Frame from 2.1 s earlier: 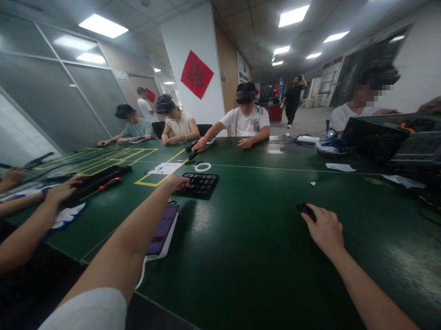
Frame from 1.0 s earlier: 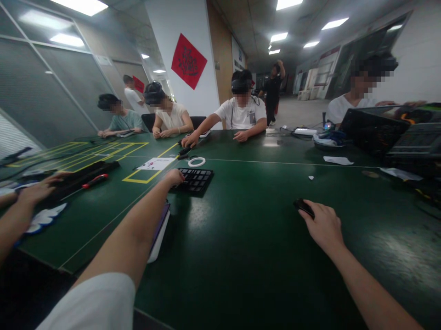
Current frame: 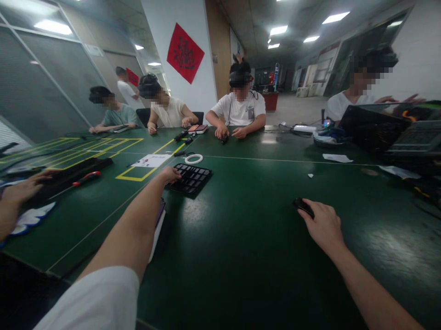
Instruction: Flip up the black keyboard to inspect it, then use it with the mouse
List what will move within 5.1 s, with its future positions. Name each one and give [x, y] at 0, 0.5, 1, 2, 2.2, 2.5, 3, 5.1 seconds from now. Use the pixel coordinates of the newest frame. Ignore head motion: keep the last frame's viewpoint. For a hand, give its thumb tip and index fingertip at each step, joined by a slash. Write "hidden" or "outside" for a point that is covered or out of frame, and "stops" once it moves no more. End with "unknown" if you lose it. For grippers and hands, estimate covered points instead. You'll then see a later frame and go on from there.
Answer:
black keyboard-like grid tray: [189, 180] [188, 180] [188, 180] [192, 181] [193, 181] [196, 182] [241, 181] [286, 225]
left hand: [184, 179]/[180, 177] [181, 180]/[180, 178] [182, 180]/[178, 178] [193, 186]/[186, 184] [194, 183]/[187, 182] [196, 184]/[190, 180] [234, 187]/[226, 186] [261, 221]/[262, 223]
right hand: [302, 210]/[303, 201] [301, 210]/[303, 202] [302, 210]/[303, 202] [301, 210]/[302, 201] [300, 210]/[301, 201] [301, 210]/[301, 201] [294, 211]/[291, 199] [286, 221]/[276, 216]

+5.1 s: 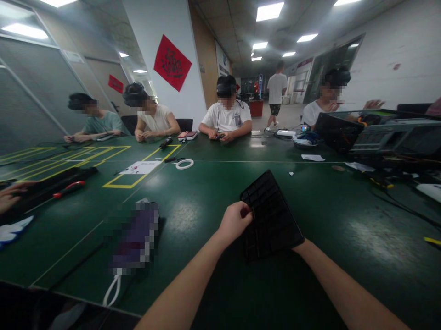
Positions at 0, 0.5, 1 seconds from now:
left hand: [249, 215]/[250, 216] [241, 203]/[241, 207] [258, 219]/[247, 217]

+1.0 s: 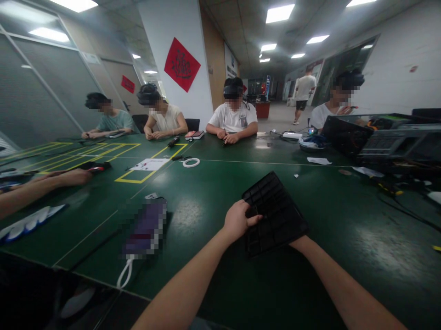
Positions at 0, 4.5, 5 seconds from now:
black keyboard-like grid tray: [273, 215] [177, 181] [209, 188]
left hand: [261, 217]/[251, 215] [172, 184]/[171, 185] [198, 187]/[199, 186]

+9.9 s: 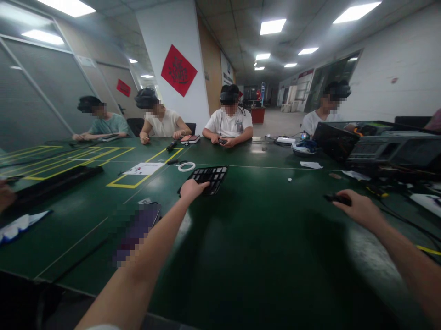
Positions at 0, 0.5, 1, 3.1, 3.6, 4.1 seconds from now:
black keyboard-like grid tray: [205, 181] [180, 184] [181, 185] [189, 184] [245, 194] [241, 199]
small black mouse: hidden hidden [378, 218] hidden [272, 201] [266, 217]
left hand: [209, 182]/[198, 187] [187, 183]/[174, 184] [249, 224]/[255, 222] [191, 190]/[183, 189] [248, 196]/[247, 193] [246, 204]/[247, 206]

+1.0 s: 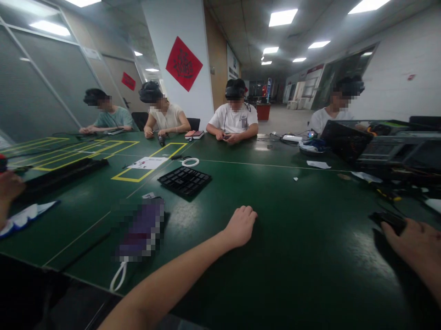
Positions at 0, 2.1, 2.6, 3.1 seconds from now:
black keyboard-like grid tray: [185, 182] [192, 181] [252, 193] [248, 198]
small black mouse: [389, 221] hidden [278, 200] [272, 217]
left hand: [253, 222]/[259, 221] [194, 186]/[186, 185] [253, 195]/[252, 191] [251, 202]/[251, 205]

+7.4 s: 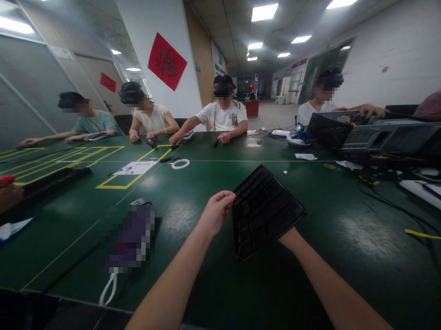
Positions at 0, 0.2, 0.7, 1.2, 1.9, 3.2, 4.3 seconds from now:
black keyboard-like grid tray: [265, 211] [264, 212] [236, 195] [194, 193] stops
small black mouse: hidden hidden [266, 210] [264, 207] [334, 186] [362, 206] [363, 206]
left hand: [237, 198]/[235, 198] [249, 216]/[246, 201] [228, 199]/[224, 193] [198, 190]/[189, 190] [253, 217]/[254, 216] [236, 223]/[240, 225] [188, 195]/[190, 198]

